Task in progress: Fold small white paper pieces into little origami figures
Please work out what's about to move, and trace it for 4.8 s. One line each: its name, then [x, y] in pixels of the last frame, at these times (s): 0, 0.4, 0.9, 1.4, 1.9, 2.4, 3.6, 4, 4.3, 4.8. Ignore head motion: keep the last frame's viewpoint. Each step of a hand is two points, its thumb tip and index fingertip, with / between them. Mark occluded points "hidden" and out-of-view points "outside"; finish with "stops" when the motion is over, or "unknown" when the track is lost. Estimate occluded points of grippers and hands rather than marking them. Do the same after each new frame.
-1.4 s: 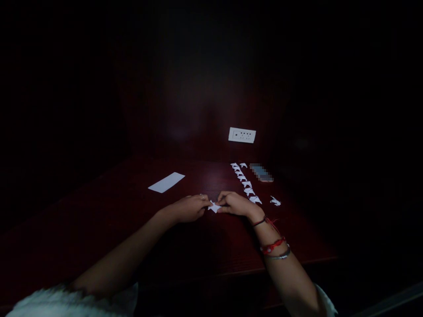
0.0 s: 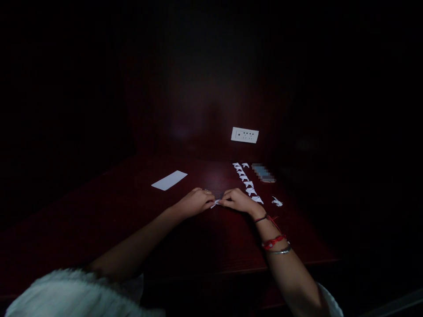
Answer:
small white origami figure: [215, 203] [217, 203] [216, 203] [215, 203] [215, 203] [218, 202] [217, 201] [213, 201] [224, 206] [229, 205]
left hand: [216, 204]/[215, 205] [215, 201]/[215, 204] [214, 202]/[214, 201] [214, 203]/[214, 201] [213, 203]/[214, 201] [213, 203]/[214, 201] [213, 196]/[214, 198] [206, 186]/[207, 190] [211, 190]/[212, 192] [215, 194]/[217, 197]
right hand: [221, 204]/[221, 206] [222, 201]/[221, 203] [222, 201]/[219, 202] [226, 207]/[219, 207] [228, 208]/[220, 209] [232, 205]/[223, 204] [226, 203]/[222, 196] [218, 207]/[217, 199] [228, 210]/[226, 199] [234, 210]/[231, 199]

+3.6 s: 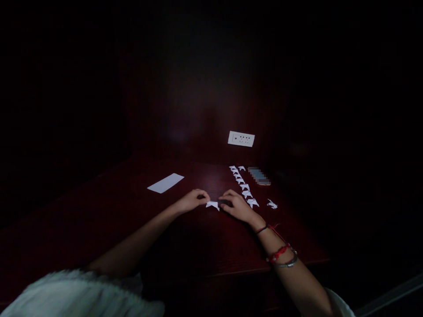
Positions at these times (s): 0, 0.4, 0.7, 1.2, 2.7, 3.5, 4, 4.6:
small white origami figure: [213, 204] [210, 204] [220, 209] [225, 208] [259, 183] [241, 171] stops
left hand: [209, 199]/[210, 201] [202, 189]/[203, 193] [207, 194]/[209, 196] [211, 198]/[213, 200] [230, 186]/[231, 185] [225, 177]/[226, 178] [224, 177]/[226, 178] [175, 184]/[175, 177]
right hand: [222, 206]/[218, 199] [214, 210]/[213, 202] [224, 213]/[222, 202] [229, 213]/[227, 202] [262, 187]/[260, 181] [244, 173]/[243, 170] [246, 172]/[244, 168] [205, 191]/[205, 189]

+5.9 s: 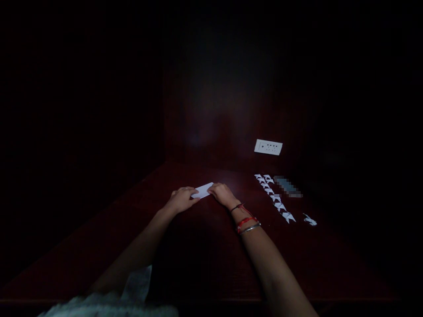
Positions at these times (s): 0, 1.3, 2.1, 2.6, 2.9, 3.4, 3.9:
white paper sheet: [203, 190] [201, 189] [241, 197] [252, 218] [251, 217] [251, 221] [251, 221]
stack of white paper slips: [198, 194] [198, 194] [213, 188] stops
left hand: [200, 198]/[199, 193] [194, 192]/[195, 189] [216, 194]/[217, 182] [238, 217]/[243, 213] [234, 215]/[240, 212] stops
right hand: [209, 192]/[208, 193] [207, 193]/[207, 192] [247, 194]/[244, 190] [252, 218]/[245, 205] [254, 210]/[246, 204] [257, 213]/[243, 209] [254, 214]/[243, 212]

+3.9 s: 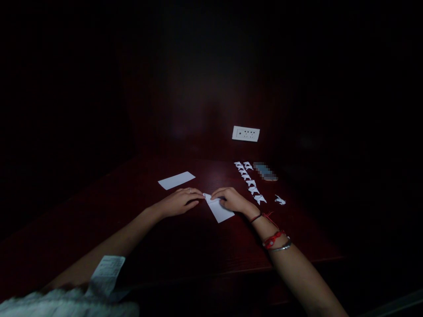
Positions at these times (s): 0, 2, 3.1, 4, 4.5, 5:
white paper sheet: [219, 208] [214, 213] [215, 213] [216, 213] [215, 212] [210, 215]
left hand: [199, 202]/[207, 199] [198, 202]/[209, 196] [195, 202]/[206, 199] [189, 200]/[207, 197] [191, 200]/[205, 195] [202, 200]/[202, 200]

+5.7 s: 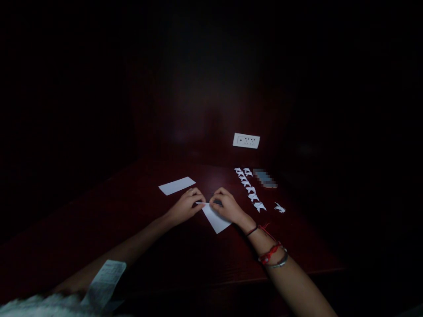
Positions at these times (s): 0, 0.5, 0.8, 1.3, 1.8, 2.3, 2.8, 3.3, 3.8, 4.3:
white paper sheet: [216, 217] [215, 216] [210, 209] [218, 215] [216, 207] [218, 211] [210, 207] [208, 211] stops
left hand: [205, 204]/[206, 205] [204, 201]/[205, 203] [197, 198]/[199, 201] [201, 199]/[203, 201] [195, 195]/[199, 193] [202, 211]/[207, 210] [202, 213]/[203, 215] [200, 214]/[207, 210] stops
right hand: [213, 205]/[211, 204] [215, 204]/[213, 204] [228, 197]/[227, 198] [216, 202]/[214, 203] [223, 196]/[220, 197] [218, 207]/[218, 196] [219, 205]/[218, 193] [222, 205]/[215, 204] [220, 212]/[212, 211] [220, 213]/[211, 212]

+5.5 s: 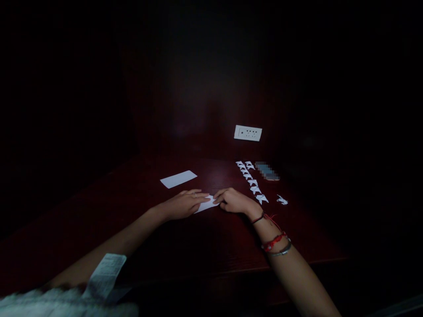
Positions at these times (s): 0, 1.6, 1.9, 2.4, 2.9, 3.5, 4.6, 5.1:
left hand: [200, 205]/[212, 199] [201, 204]/[211, 201] [203, 206]/[213, 199] [203, 191]/[205, 192] [203, 190]/[206, 192] [204, 192]/[206, 194] [205, 204]/[207, 206] [205, 207]/[209, 200]
right hand: [223, 204]/[213, 205] [233, 196]/[228, 196] [219, 201]/[217, 198] [216, 194]/[216, 193] [215, 194]/[212, 195] [212, 194]/[209, 194] [220, 196]/[219, 191] [218, 205]/[216, 204]

